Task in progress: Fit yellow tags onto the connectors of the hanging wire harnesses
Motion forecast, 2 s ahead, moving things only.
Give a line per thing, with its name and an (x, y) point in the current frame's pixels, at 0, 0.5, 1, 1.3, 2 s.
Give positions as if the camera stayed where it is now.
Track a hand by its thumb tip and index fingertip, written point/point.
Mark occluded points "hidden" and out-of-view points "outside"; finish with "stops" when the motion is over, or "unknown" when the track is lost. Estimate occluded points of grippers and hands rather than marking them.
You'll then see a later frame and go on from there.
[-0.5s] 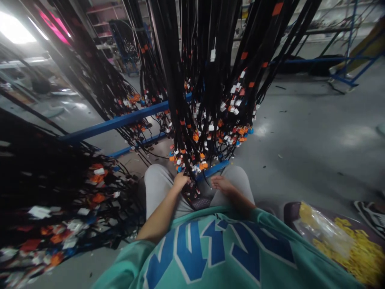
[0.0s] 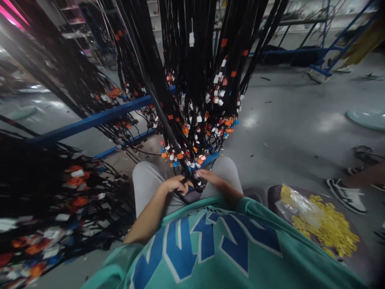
black wire harness with connectors: (185, 165) (182, 163) (183, 159) (189, 150) (168, 161)
left hand: (184, 191)/(190, 191) (184, 195)/(188, 195) (191, 169)/(190, 167) (190, 141)/(187, 141) (163, 150)/(164, 150)
right hand: (197, 173)/(196, 173) (200, 166)/(200, 169) (198, 166)/(196, 165) (208, 160)/(205, 158) (198, 173)/(196, 172)

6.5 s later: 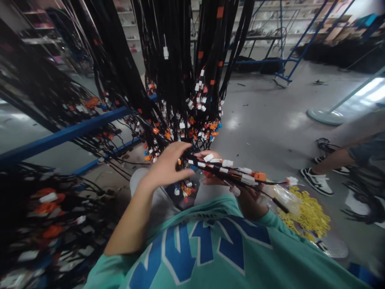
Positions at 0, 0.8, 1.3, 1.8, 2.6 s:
black wire harness with connectors: (199, 162) (188, 169) (169, 177) (174, 173) (187, 166)
left hand: (190, 170)/(190, 152) (180, 166)/(175, 163) (169, 170)/(165, 170) (169, 172)/(166, 168) (186, 171)/(178, 166)

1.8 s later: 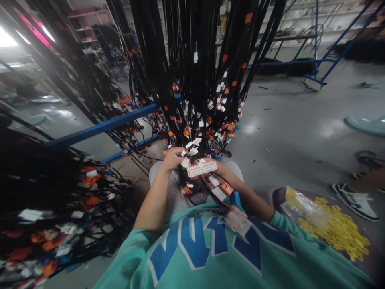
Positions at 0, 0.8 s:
black wire harness with connectors: (194, 162) (206, 157)
left hand: (190, 160)/(186, 158) (205, 161)/(196, 158)
right hand: (201, 174)/(195, 164) (215, 160)/(210, 150)

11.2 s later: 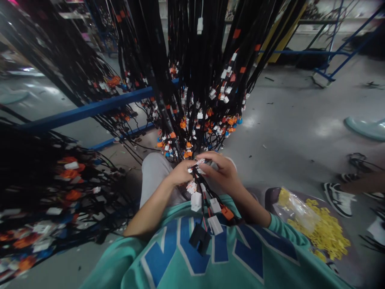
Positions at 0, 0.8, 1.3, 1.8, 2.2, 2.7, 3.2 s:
black wire harness with connectors: (196, 175) (194, 171) (191, 167) (188, 164) (187, 161) (187, 167) (184, 169)
left hand: (201, 176)/(200, 176) (201, 163)/(202, 157) unknown
right hand: (200, 165)/(196, 158) (212, 158)/(208, 154) (210, 178)/(205, 166) (209, 171)/(207, 166) (212, 160)/(210, 158) (208, 163)/(205, 161) (204, 165)/(202, 164)

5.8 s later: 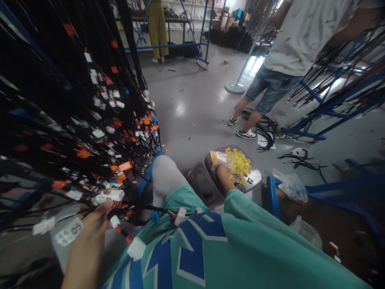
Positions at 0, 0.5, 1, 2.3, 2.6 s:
black wire harness with connectors: (113, 205) (111, 204) (109, 205) (89, 216) (90, 214)
left hand: (113, 198)/(103, 178) (118, 196)/(110, 181) (115, 197)/(112, 188) (97, 207)/(105, 196) (97, 205)/(103, 198)

